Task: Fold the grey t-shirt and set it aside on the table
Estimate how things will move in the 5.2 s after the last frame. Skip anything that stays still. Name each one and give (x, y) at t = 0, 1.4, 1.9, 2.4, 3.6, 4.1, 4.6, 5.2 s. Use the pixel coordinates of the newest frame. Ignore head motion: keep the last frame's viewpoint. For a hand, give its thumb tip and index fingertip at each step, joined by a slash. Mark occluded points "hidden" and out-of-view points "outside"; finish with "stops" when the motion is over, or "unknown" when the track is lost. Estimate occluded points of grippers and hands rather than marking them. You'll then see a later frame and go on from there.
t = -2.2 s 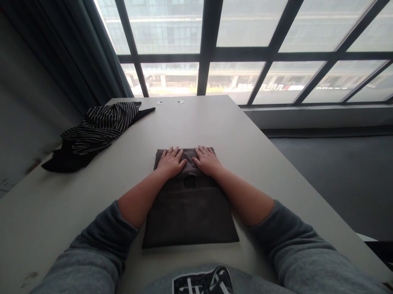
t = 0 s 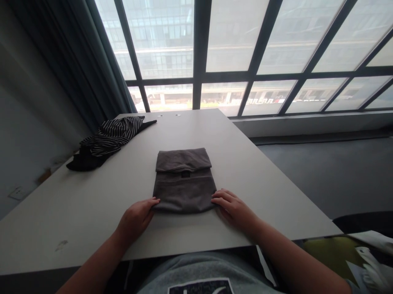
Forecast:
grey t-shirt: (184, 181) (185, 185) (184, 168) (183, 170) (184, 172) (184, 172) (184, 167) (179, 170)
left hand: (152, 209)/(160, 202) (151, 212)/(158, 209) (158, 156)/(154, 160) (160, 158)/(161, 159) (167, 159)/(166, 160) (162, 157)/(160, 162) (159, 149)/(158, 155) (157, 156)/(155, 162)
right hand: (221, 206)/(209, 202) (224, 204)/(217, 201) (206, 152)/(205, 150) (203, 156)/(201, 155) (200, 156)/(201, 155) (199, 156)/(203, 156) (201, 148)/(204, 149) (199, 163)/(194, 158)

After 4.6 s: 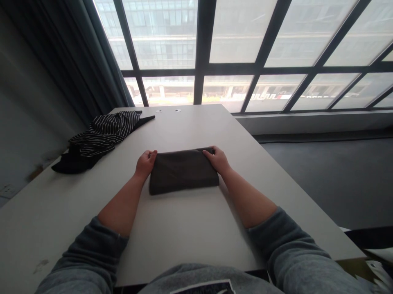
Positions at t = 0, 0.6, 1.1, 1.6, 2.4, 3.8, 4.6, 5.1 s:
grey t-shirt: (184, 171) (179, 175) (198, 141) (223, 127) (226, 129) stops
black shirt with white stripes: (107, 132) (107, 132) (107, 132) (107, 132) (107, 132) (107, 132) (119, 128) (171, 160)
left hand: (157, 151)/(155, 157) (154, 159)/(152, 164) (148, 158)/(148, 161) (150, 159)/(151, 161) (170, 163)/(165, 159) (108, 158)/(93, 153) (141, 153)/(145, 144) (188, 185)/(191, 171)
right hand: (204, 151)/(206, 151) (201, 167)/(195, 161) (211, 136)/(210, 132) (230, 132)/(238, 130) (226, 149)/(231, 144) (217, 170)/(215, 163) (217, 171)/(215, 164) (200, 178)/(195, 173)

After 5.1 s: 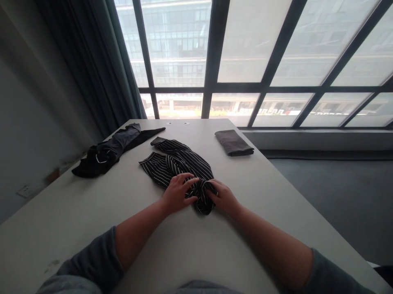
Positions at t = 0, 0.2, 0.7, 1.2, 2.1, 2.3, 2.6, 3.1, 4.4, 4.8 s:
black shirt with white stripes: (179, 170) (179, 171) (182, 170) (181, 170) (181, 171) (181, 170) (180, 169) (180, 177) (178, 183) (176, 182)
left hand: (195, 196)/(199, 182) (201, 210)/(200, 199) (177, 178)/(180, 179) (177, 175)/(171, 180) (197, 203)/(198, 194) (192, 194)/(193, 187) (190, 195)/(186, 192) (176, 206)/(176, 209) (183, 196)/(181, 197) (175, 192)/(173, 190)
right hand: (207, 190)/(203, 184) (209, 187)/(206, 188) (224, 182)/(219, 178) (222, 179)/(218, 183) (223, 176)/(221, 179) (224, 177)/(223, 169) (207, 196)/(198, 184) (210, 206)/(215, 210) (217, 187)/(216, 194) (214, 196)/(216, 198)

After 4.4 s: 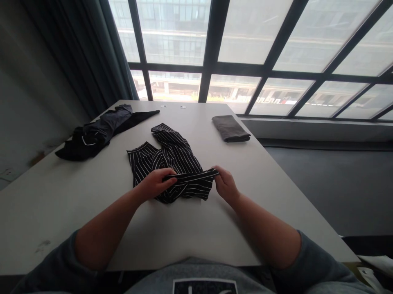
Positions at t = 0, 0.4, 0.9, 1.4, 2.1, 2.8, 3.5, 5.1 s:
black shirt with white stripes: (172, 166) (171, 165) (167, 163) (167, 164) (169, 167) (169, 168) (168, 165) (192, 148)
left hand: (177, 179)/(175, 180) (169, 175)/(167, 173) (190, 191)/(189, 190) (179, 185)/(182, 186) (185, 196)/(183, 200) (189, 196)/(185, 197) (184, 186)/(189, 177) (170, 129)/(186, 122)
right hand: (212, 170)/(211, 177) (209, 179)/(211, 181) (202, 185)/(210, 192) (203, 189)/(188, 184) (208, 184)/(211, 186) (193, 184)/(199, 180) (195, 192)/(194, 190) (235, 106)/(235, 93)

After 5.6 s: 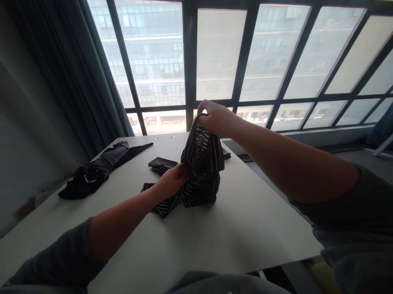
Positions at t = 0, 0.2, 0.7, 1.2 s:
black shirt with white stripes: (196, 172) (198, 174) (189, 164) (172, 159)
left hand: (188, 174)/(188, 172) (188, 175)/(185, 171) (158, 139)/(156, 143) (127, 75)/(125, 80)
right hand: (196, 118)/(198, 112) (202, 120)/(206, 117) (211, 125)/(215, 122) (220, 139)/(208, 124)

